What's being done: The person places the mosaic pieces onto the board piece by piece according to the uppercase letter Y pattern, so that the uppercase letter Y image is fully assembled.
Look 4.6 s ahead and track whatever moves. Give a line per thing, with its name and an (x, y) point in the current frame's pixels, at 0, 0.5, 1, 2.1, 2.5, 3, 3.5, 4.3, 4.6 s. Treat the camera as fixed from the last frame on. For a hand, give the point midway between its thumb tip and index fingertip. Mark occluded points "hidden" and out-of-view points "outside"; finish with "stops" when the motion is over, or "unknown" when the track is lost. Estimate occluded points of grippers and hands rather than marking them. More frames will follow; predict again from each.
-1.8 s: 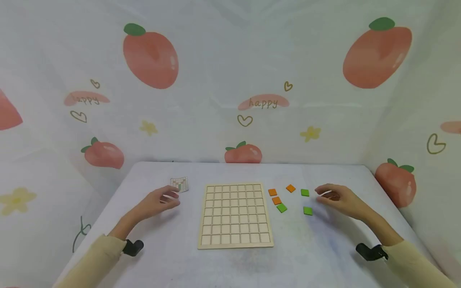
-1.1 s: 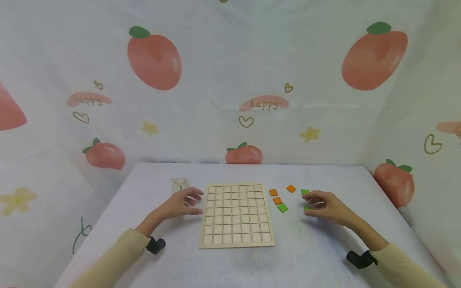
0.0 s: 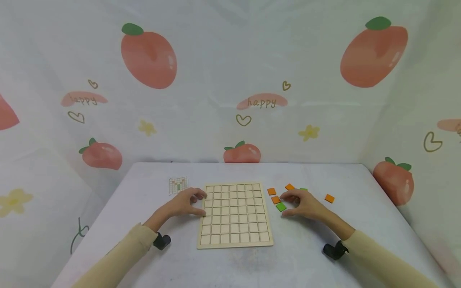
green square mosaic tile: (281, 207) (281, 207) (281, 207) (281, 207) (281, 207) (280, 202) (275, 199) (252, 211) (245, 215)
right hand: (280, 208) (279, 209) (279, 209) (279, 210) (279, 210) (279, 205) (274, 203) (249, 215) (242, 219)

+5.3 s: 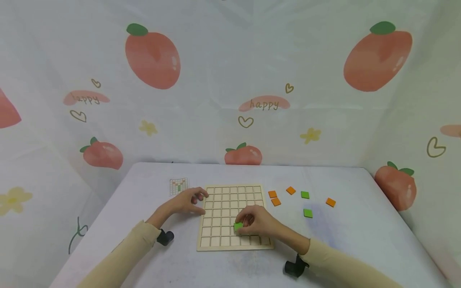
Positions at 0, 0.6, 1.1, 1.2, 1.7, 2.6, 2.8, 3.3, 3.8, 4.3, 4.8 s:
right hand: (234, 231) (231, 233) (230, 234) (230, 234) (232, 233) (269, 218) (278, 217) (297, 210) (305, 209) (304, 214) (304, 216)

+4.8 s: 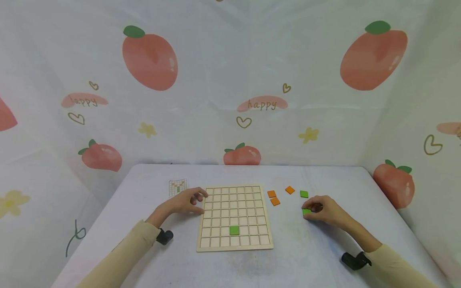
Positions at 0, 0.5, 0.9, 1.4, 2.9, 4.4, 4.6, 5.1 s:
green square mosaic tile: (307, 212) (305, 211) (300, 211) (282, 214) (243, 218) (234, 220) stops
right hand: (303, 215) (302, 215) (297, 215) (279, 217) (238, 221) (227, 224) stops

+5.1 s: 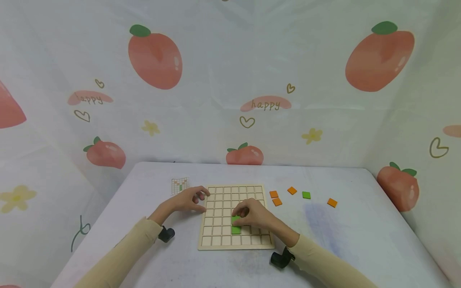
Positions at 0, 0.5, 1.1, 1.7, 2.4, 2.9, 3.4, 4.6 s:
right hand: (230, 224) (230, 223) (231, 222) (258, 217) (297, 208) (310, 198) (306, 196) (305, 198)

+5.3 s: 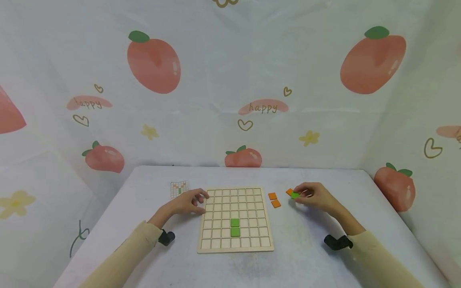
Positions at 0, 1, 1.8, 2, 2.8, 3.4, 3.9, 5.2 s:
green square mosaic tile: (295, 195) (270, 202) (253, 205) (249, 205) (237, 211) (235, 213) stops
right hand: (294, 199) (269, 206) (251, 208) (247, 208) (234, 214) (232, 215) (231, 216) (244, 212)

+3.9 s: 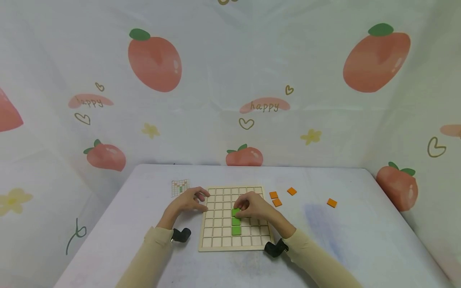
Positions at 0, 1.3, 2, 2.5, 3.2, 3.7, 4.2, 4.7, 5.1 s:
right hand: (232, 215) (245, 211) (278, 205) (278, 205) (276, 205) (276, 206) (276, 206) (274, 204) (269, 203)

